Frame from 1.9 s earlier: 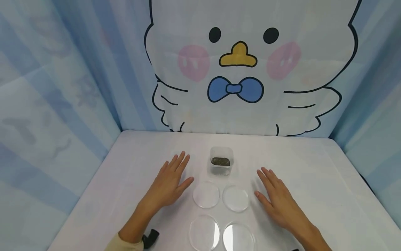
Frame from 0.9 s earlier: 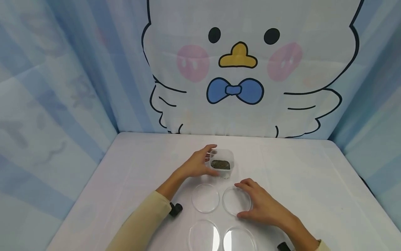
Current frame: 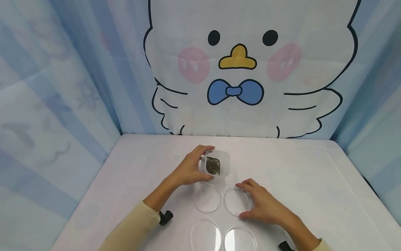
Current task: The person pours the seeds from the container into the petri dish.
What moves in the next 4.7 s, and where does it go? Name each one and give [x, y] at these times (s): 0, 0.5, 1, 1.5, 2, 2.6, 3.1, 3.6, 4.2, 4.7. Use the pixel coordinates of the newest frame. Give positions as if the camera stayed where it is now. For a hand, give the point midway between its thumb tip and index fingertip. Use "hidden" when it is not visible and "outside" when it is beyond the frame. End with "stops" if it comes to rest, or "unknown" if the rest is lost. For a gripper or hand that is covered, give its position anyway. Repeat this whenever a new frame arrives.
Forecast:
clear square plastic container: [216, 164] [216, 170] [219, 174] [221, 178] [223, 180] [225, 181] [226, 181] [228, 181] stops
left hand: [215, 161] [215, 168] [219, 171] [224, 178] [228, 180] [230, 180] [232, 181] [235, 180] [237, 182] [238, 183]

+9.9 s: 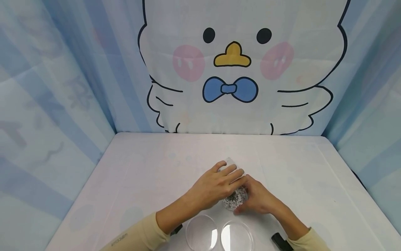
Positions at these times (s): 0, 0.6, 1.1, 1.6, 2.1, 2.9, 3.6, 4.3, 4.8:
clear square plastic container: [231, 176] [232, 176] [232, 176] [229, 179] [217, 168] [187, 158] stops
left hand: [237, 181] [237, 182] [238, 182] [234, 178] [214, 165] [184, 154] [191, 157] [207, 192] [205, 193]

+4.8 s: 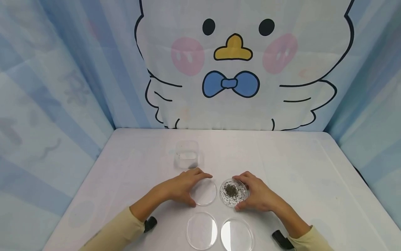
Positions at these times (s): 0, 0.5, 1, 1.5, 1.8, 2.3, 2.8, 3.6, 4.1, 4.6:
clear round petri dish lid: [204, 192] [200, 189] [203, 186] [211, 184] [218, 185] [229, 188] [237, 193] stops
left hand: [205, 190] [203, 186] [213, 183] [223, 182] [228, 183] [235, 186] [245, 196] [243, 197] [221, 172] [186, 147]
right hand: [234, 192] [234, 192] [235, 192] [234, 192] [235, 192] [242, 185] [259, 181] [260, 181] [254, 181] [250, 189]

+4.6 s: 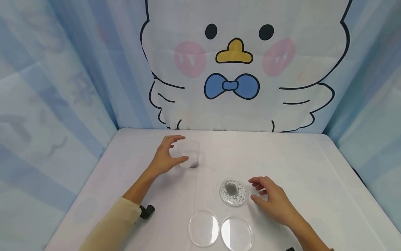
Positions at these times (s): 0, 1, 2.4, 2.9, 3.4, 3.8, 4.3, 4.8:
clear square plastic container: [189, 154] [189, 157] [214, 202] [218, 216] [223, 218] [227, 218] [230, 217] [232, 217]
left hand: [188, 147] [185, 154] [215, 199] [222, 212] [226, 214] [231, 213] [236, 215] [238, 218]
right hand: [250, 188] [240, 232] stops

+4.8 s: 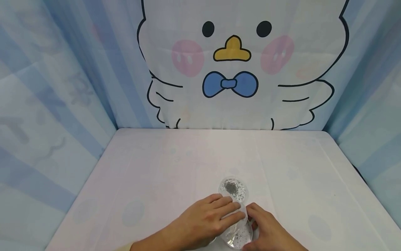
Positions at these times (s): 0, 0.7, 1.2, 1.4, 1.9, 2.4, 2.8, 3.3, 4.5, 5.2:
clear square plastic container: [230, 216] [232, 214] [232, 214] [232, 213] [233, 213] [235, 214] [236, 214] [237, 214] [206, 182] [180, 157]
left hand: [237, 217] [239, 217] [239, 217] [240, 218] [242, 218] [244, 220] [246, 222] [248, 223] [201, 178] [175, 155]

